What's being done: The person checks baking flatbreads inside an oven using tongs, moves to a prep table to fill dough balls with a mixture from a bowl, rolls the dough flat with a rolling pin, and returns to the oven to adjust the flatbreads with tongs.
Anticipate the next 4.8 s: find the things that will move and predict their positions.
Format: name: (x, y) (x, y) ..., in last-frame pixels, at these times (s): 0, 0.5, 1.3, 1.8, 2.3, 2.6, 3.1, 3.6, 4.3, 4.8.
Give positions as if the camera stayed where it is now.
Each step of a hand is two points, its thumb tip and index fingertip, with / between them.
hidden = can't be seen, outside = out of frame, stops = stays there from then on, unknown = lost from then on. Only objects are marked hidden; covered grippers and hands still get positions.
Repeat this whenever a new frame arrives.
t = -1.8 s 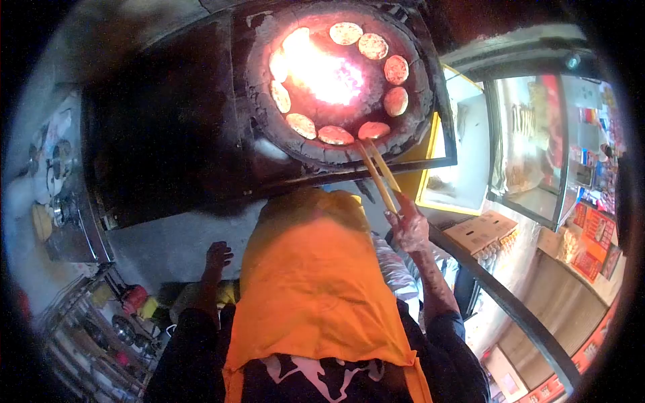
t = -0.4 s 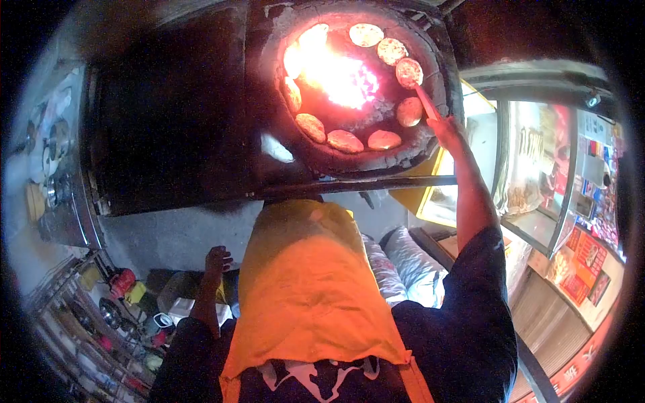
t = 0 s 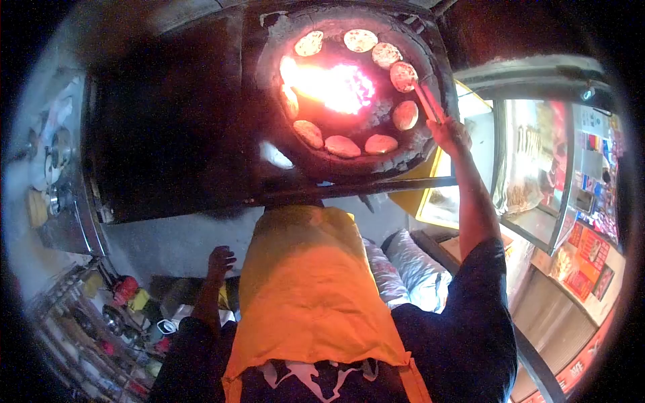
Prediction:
wooden tongs: (428, 103) (417, 104) (465, 160) (449, 208) (451, 195) (457, 188) (414, 78) (345, 34) (343, 35) (342, 20)
left hand: (224, 253)/(226, 247) (223, 254)/(226, 253) (214, 245)/(218, 244) (209, 247)/(210, 252) (225, 254)/(224, 250) (217, 255)/(219, 257) (216, 258)/(219, 263) (220, 293)/(230, 293) (226, 284)/(228, 285) (228, 282)/(233, 285)
right hand: (427, 123)/(442, 124) (419, 120)/(428, 128) (448, 185)/(465, 184) (429, 226)/(437, 225) (431, 221)/(439, 215) (435, 212)/(443, 207) (434, 98)/(439, 77) (377, 32)/(372, 19) (372, 39)/(370, 25) (372, 19)/(361, 4)

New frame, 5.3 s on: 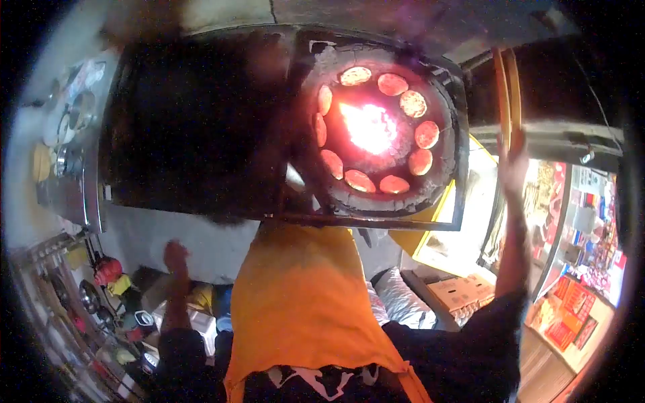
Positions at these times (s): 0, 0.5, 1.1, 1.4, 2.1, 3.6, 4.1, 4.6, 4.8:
wooden tongs: (508, 99) (418, 257) (340, 336) (337, 320) (486, 259) (555, 134) (171, 230) (134, 208) (134, 208)
black sliding oven lid: (198, 126) (201, 118) (210, 124) (249, 123) (403, 139) (358, 125) stops
left hand: (173, 245)/(177, 246) (125, 134)/(123, 133) (118, 134)/(123, 129) (145, 123)/(145, 119) (268, 112)/(260, 119) (209, 278)/(211, 276) (166, 313)/(170, 309) (80, 313)/(79, 305) unknown
right hand: (502, 134)/(516, 125) (330, 367)/(344, 363) (323, 349)/(325, 346) (327, 333)/(326, 336) (481, 266)/(487, 264) (558, 163)/(562, 155) (148, 260)/(154, 268) (64, 249)/(64, 241) unknown

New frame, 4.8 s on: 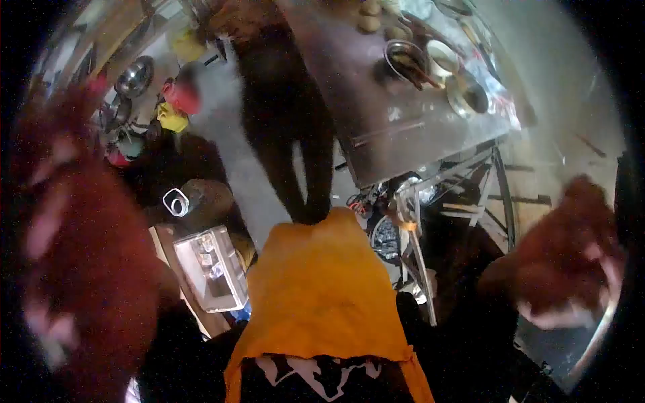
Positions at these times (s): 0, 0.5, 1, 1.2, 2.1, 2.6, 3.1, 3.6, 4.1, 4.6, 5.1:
dough ball: hidden (371, 7) (371, 7) (371, 7) (371, 7) (368, 2) outside outside outside outside outside

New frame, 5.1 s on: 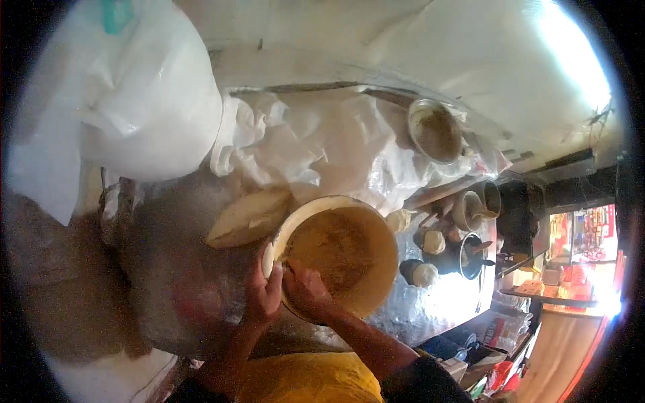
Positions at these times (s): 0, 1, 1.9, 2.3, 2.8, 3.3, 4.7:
dough ball: (268, 260) (325, 271) (281, 275) (309, 306) (343, 330) (355, 290) (444, 263)
left hand: (275, 263)/(268, 242) (298, 278)/(322, 268) (259, 268)/(278, 248) (304, 311)/(319, 299) (343, 323)/(353, 315) (358, 275)/(364, 265) (391, 310)/(392, 289)
right hand: (284, 278)/(286, 261) (329, 308)/(326, 292) (323, 284)/(320, 276) (322, 349)/(319, 327) (361, 345)/(382, 332) (389, 278)/(378, 255) (440, 281)/(458, 270)

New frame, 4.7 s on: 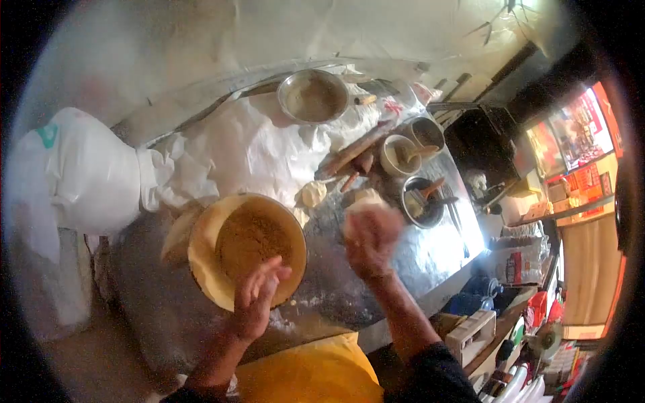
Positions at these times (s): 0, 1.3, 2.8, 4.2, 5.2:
dough ball: (358, 217) (345, 215) stops
dough ball: (312, 193) hidden (208, 263) (232, 252) (253, 289)
left hand: (271, 277)/(277, 257) (239, 289)/(241, 286) (200, 262)/(188, 246) (227, 247)/(224, 233) (244, 304)/(254, 282)
right hand: (346, 236)/(354, 217) (280, 305)/(287, 292) (214, 268)/(214, 253) (255, 255)/(247, 229) (247, 283)/(248, 255)

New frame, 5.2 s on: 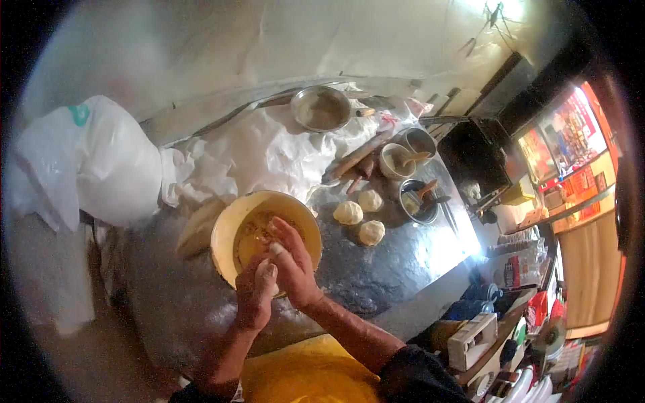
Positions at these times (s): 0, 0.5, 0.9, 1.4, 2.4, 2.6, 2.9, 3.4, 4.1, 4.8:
dough ball: (270, 268) (312, 242) (329, 199) stops
dough ball: (306, 214) (306, 214) (306, 214) (325, 204) (203, 273) (195, 262) (212, 260) (212, 257) (245, 259) (244, 240)
left hand: (269, 267)/(277, 252) (300, 242)/(297, 217) (279, 248)/(276, 240) (304, 205)/(296, 197) (205, 278)/(208, 262) (202, 263)/(190, 250) (217, 259)/(201, 244) (215, 255)/(202, 243) (238, 259)/(246, 250) (234, 230)/(244, 223)
right hand: (272, 248)/(272, 228) (328, 207)/(315, 228) (322, 222)/(317, 203) (327, 203)/(321, 193) (237, 299)/(224, 279) (258, 246)/(255, 230) (248, 236)/(251, 222) (242, 282)/(243, 275) (272, 235)/(265, 237) (252, 272)/(244, 233)

